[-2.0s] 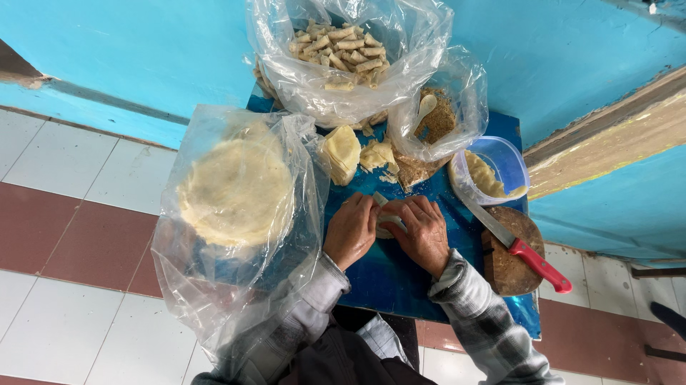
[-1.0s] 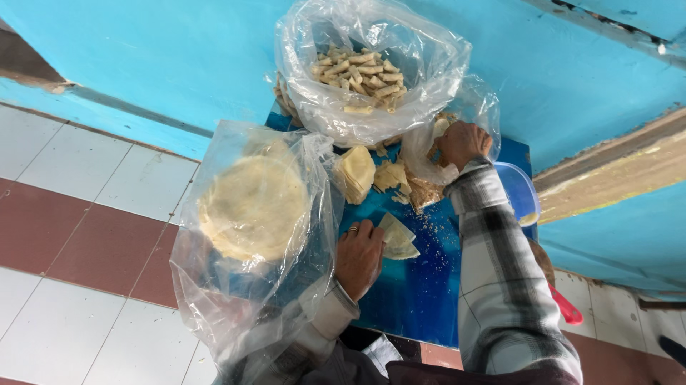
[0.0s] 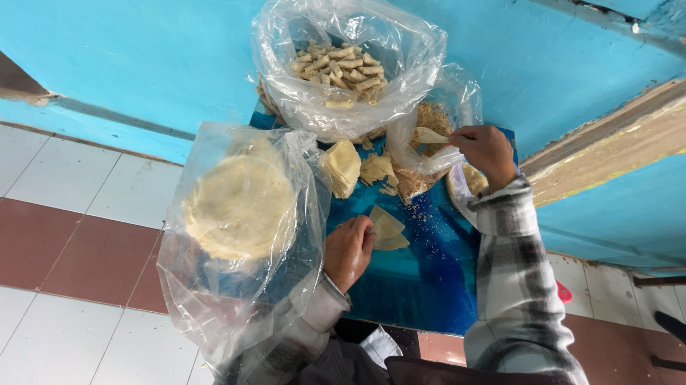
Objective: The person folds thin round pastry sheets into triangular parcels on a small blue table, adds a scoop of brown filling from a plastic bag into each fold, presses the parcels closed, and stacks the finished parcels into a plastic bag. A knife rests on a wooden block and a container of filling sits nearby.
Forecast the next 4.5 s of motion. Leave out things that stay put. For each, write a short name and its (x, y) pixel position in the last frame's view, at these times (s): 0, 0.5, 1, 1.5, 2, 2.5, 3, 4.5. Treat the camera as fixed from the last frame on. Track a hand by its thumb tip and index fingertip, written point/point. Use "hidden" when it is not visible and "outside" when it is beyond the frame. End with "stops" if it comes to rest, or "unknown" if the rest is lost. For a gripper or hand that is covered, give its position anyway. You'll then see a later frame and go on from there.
small white plastic spoon: (433, 136) (420, 151) (433, 176) (397, 230) (395, 231) (398, 231) (439, 186) (426, 122)
left hand: (376, 235)/(370, 228) (372, 233)/(365, 228) (371, 236)/(364, 228) (383, 238)/(372, 221) (378, 238)/(370, 222) (366, 239)/(357, 235) (370, 241)/(359, 233) (374, 247)/(375, 241)
right hand: (452, 139)/(452, 139) (436, 133)/(437, 146) (460, 178)/(460, 174) (419, 231)/(416, 225) (419, 233)/(414, 225) (424, 232)/(416, 224) (467, 197)/(465, 191) (387, 256)/(386, 238)

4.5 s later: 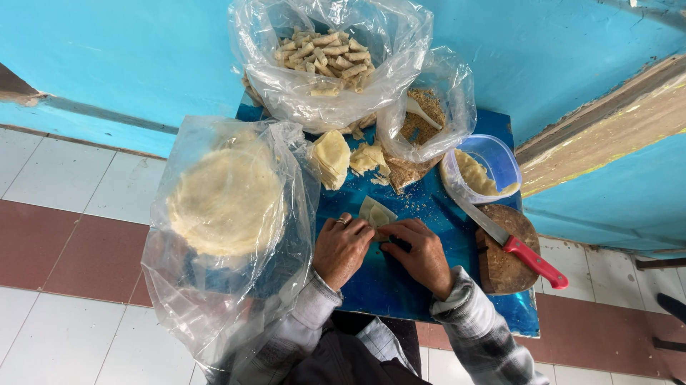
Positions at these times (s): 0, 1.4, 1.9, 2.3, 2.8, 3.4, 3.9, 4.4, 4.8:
thin pastry wrapper piece: (378, 225) (378, 217) (379, 215) (379, 216) (377, 216) (376, 215) (379, 212) (456, 192) hidden
left hand: (370, 239)/(371, 232) (370, 215)/(370, 214) (369, 213)/(366, 210) (371, 214)/(366, 212) (374, 217)/(370, 213) (369, 208)/(368, 204) (373, 199)/(367, 203) (366, 206)/(361, 205) (365, 209)/(361, 207)
right hand: (382, 247)/(381, 229) (382, 217)/(384, 210) (379, 222)/(380, 211) (387, 227)/(386, 217) (383, 216)/(382, 208) (382, 215)/(382, 207) (383, 214)/(382, 197) (436, 168)/(441, 159) (407, 118)/(403, 110)

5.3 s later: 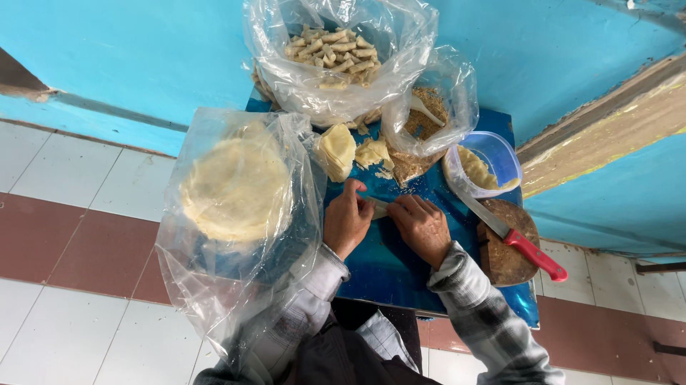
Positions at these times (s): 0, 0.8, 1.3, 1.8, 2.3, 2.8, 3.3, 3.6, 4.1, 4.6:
thin translucent pastry wrapper piece: (378, 209) (361, 207) (391, 215) (393, 243) (388, 242) stops
left hand: (374, 202)/(361, 188) (365, 198)/(358, 188) (386, 210)/(381, 203) (380, 234)/(377, 220) (375, 233)/(371, 230) (376, 233)/(374, 233) (381, 236)/(379, 233) (382, 246)/(374, 229) (381, 241)/(375, 237) (382, 240)/(375, 237)
right hand: (391, 215)/(391, 208) (353, 293)/(357, 243) (424, 217)/(427, 202) (429, 207)/(423, 197) (399, 151)/(398, 136) (367, 165)/(375, 145) (346, 163)/(348, 147) (349, 156)/(348, 141) (346, 152)/(346, 143) (344, 164)/(345, 146)

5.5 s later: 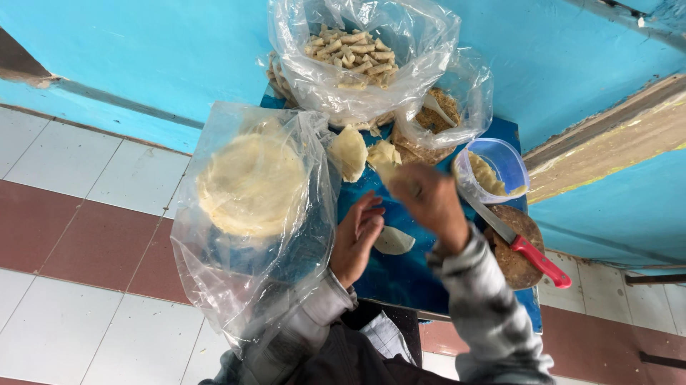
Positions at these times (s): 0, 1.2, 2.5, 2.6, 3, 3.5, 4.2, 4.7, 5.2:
thin translucent pastry wrapper piece: (394, 241) (394, 241) (394, 241) (387, 239) (411, 245) hidden hidden hidden hidden
small stack of triangular pastry sheets: (390, 176) (395, 288) (385, 294) (372, 278) (375, 269) (385, 273) (395, 249) stops
left hand: (377, 219)/(373, 194) (378, 279)/(394, 268) (375, 283)/(380, 276) (361, 268)/(368, 261) (354, 250)/(368, 252) (369, 255)/(379, 261) (390, 243)/(388, 221) (383, 239)/(377, 219) (381, 246)/(379, 226)
right hand: (396, 184)/(397, 172) (404, 283)/(414, 270) (404, 253)/(409, 237) (386, 250)/(391, 234) (414, 241)/(419, 234) (385, 293)/(381, 283) (396, 244)/(402, 224) (457, 185)/(467, 172) (451, 171)/(462, 174)

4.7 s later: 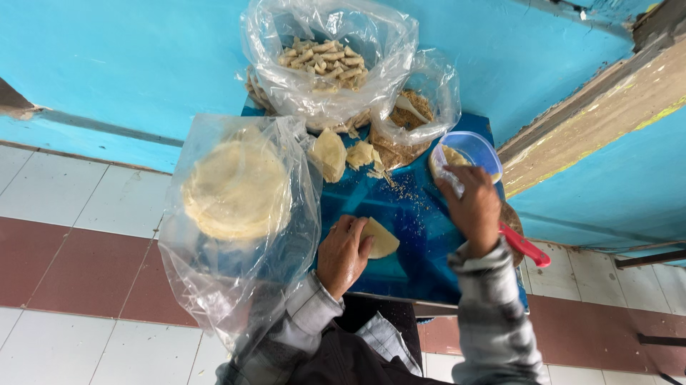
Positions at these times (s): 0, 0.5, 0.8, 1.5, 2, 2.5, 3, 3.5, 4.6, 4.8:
left hand: (372, 238)/(364, 219) (370, 245)/(366, 225) (368, 241)/(368, 222) (380, 272)/(378, 259) (381, 275)/(379, 262) (379, 273)/(379, 255) (380, 275)/(378, 260) (382, 276)/(380, 262) (380, 274)/(380, 260) (374, 267)/(374, 255)
right hand: (437, 180)/(445, 166) (433, 169)/(444, 171) (433, 175)/(448, 176) (411, 229)/(394, 215) (408, 235)/(385, 219) (402, 253)/(380, 232) (397, 236)/(384, 227) (415, 245)/(390, 227) (433, 111)/(427, 108) (424, 116)/(429, 117)

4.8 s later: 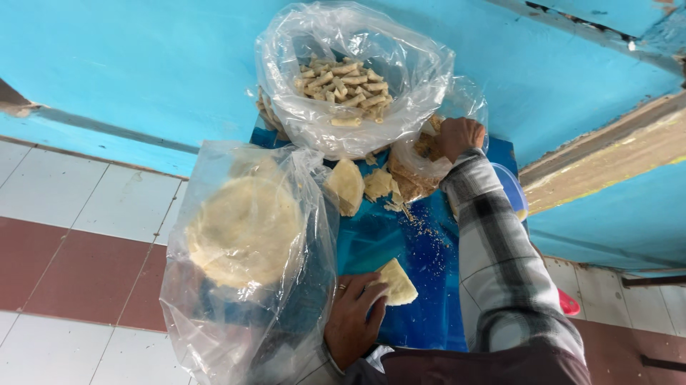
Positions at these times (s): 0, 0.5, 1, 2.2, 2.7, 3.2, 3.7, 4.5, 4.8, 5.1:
small white plastic spoon: (429, 135) (425, 142) (446, 144) (396, 278) (407, 276) (416, 211) (424, 150) stops
left hand: (384, 300)/(385, 287) (376, 292)/(370, 278) (370, 286)/(365, 275) (382, 287)/(374, 259) (365, 286)/(360, 268) (368, 286)/(363, 278) (367, 285)/(363, 279) (371, 285)/(369, 273) (371, 286)/(368, 277) (370, 291)/(367, 274)
right hand: (441, 132)/(446, 133) (437, 140)/(439, 142) (464, 149)/(461, 148) (420, 286)/(417, 273) (432, 284)/(429, 274) (448, 130)/(446, 111) (415, 285)/(418, 274) (399, 289)/(406, 282) stops

